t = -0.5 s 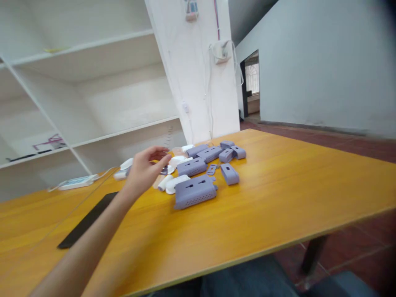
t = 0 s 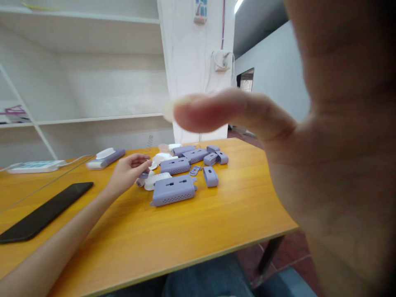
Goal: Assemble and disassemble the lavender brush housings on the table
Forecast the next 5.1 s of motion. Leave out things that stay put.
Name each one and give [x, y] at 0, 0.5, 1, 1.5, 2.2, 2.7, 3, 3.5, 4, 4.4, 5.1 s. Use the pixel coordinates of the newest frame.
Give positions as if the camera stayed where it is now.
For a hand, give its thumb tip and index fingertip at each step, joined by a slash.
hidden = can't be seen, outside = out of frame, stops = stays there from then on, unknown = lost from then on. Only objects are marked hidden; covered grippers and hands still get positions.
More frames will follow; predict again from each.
small lavender slider plate: [143, 177] [147, 168] [162, 168] [155, 161] [163, 165] [166, 167] [171, 163] [172, 165] [170, 168] [173, 160] [172, 160]
metal coil spring: [150, 143] [150, 137] hidden hidden hidden hidden hidden hidden hidden [182, 162] [183, 160]
left hand: [155, 163]/[153, 160] [157, 155]/[158, 155] [170, 166]/[174, 158] [168, 165]/[166, 148] [167, 157]/[163, 147] [169, 156]/[170, 148] [171, 159]/[173, 153] [173, 160]/[175, 155] [172, 161]/[174, 159] [173, 159]/[173, 156] [173, 154]/[176, 152]

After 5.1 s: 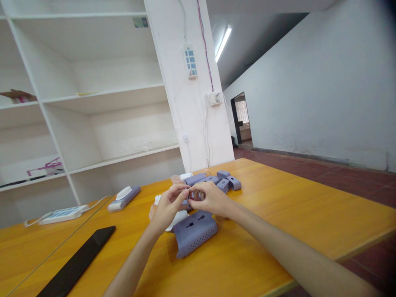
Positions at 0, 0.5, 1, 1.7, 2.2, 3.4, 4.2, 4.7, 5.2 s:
small lavender slider plate: [189, 196] [188, 198] [186, 202] [193, 195] [185, 194] [185, 202] [184, 204] stops
left hand: [190, 191]/[191, 187] [191, 191]/[193, 188] [191, 189]/[193, 193] [196, 204]/[196, 188] [185, 190]/[191, 188] [191, 190]/[191, 195] [192, 191]/[192, 192] [191, 193]/[193, 195] [191, 193]/[194, 198]
right hand: [190, 201]/[190, 202] [187, 202]/[190, 202] [185, 204]/[188, 202] [190, 197]/[193, 193] [187, 198]/[183, 193] [183, 195]/[188, 202] [186, 197]/[188, 201] [182, 196]/[186, 202] [180, 197]/[185, 205]

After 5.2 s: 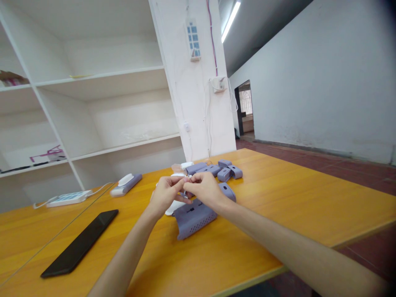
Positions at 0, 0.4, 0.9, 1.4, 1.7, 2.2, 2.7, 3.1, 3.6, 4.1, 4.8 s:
small lavender slider plate: [186, 191] [183, 188] [183, 188] [181, 186] [182, 190] [176, 191] [173, 191] [176, 185] [183, 186] [184, 186] [174, 186]
metal coil spring: hidden hidden [191, 182] [186, 186] hidden hidden hidden [159, 170] [177, 174] [193, 168] [199, 170]
left hand: [193, 179]/[196, 183] [191, 176]/[194, 176] [190, 176]/[193, 176] [187, 175]/[191, 178] [187, 176]/[191, 179] [185, 179]/[187, 187] unknown
right hand: [181, 182]/[186, 191] [185, 181]/[190, 188] [186, 181]/[192, 187] [186, 185]/[187, 187] [187, 190]/[188, 191] [185, 195]/[184, 196] [182, 193]/[184, 196] [184, 188]/[179, 186] [186, 169]/[187, 186] [185, 184]/[188, 179] [200, 174]/[201, 175]

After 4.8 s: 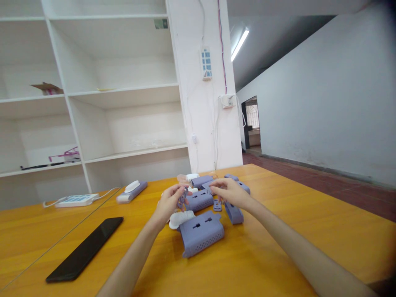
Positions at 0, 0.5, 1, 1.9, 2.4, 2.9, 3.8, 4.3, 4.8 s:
large lavender perforated housing: [202, 233] [202, 233] [202, 233] [202, 233] [202, 233] [216, 207] [228, 203] [223, 206] [223, 206]
small lavender slider plate: [183, 200] [204, 199] [218, 210] hidden hidden hidden hidden hidden hidden
metal coil spring: [213, 189] [215, 176] [217, 175] hidden hidden [255, 199] stops
assembled lavender and white brush: [132, 191] [132, 191] [132, 191] [132, 191] [132, 191] [131, 193] [144, 199] [146, 204] [146, 203]
left hand: [188, 187]/[190, 188] [208, 198]/[211, 194] [204, 219]/[205, 200] [170, 188]/[173, 187] [133, 201]/[130, 195] [136, 201]/[136, 201] [151, 194]/[144, 197] [150, 204]/[142, 202] [150, 203]/[143, 200]
right hand: [209, 189]/[209, 190] [216, 186]/[216, 183] [217, 179]/[218, 180] [216, 182]/[217, 189] [217, 183]/[215, 189] [187, 228]/[186, 229] [203, 217]/[196, 217] [176, 260]/[164, 253] [131, 270]/[123, 265]

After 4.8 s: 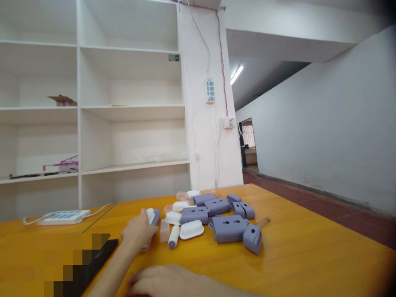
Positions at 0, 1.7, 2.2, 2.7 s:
assembled lavender and white brush: [150, 223] [139, 238] stops
black smartphone: [93, 264] [82, 274] [83, 273] [80, 275]
left hand: [153, 223]/[146, 219] [108, 237]/[104, 234] [103, 245]/[98, 242] [100, 246]/[94, 246]
right hand: outside [156, 273]/[149, 281] [157, 276]/[148, 282] [159, 277]/[148, 281]

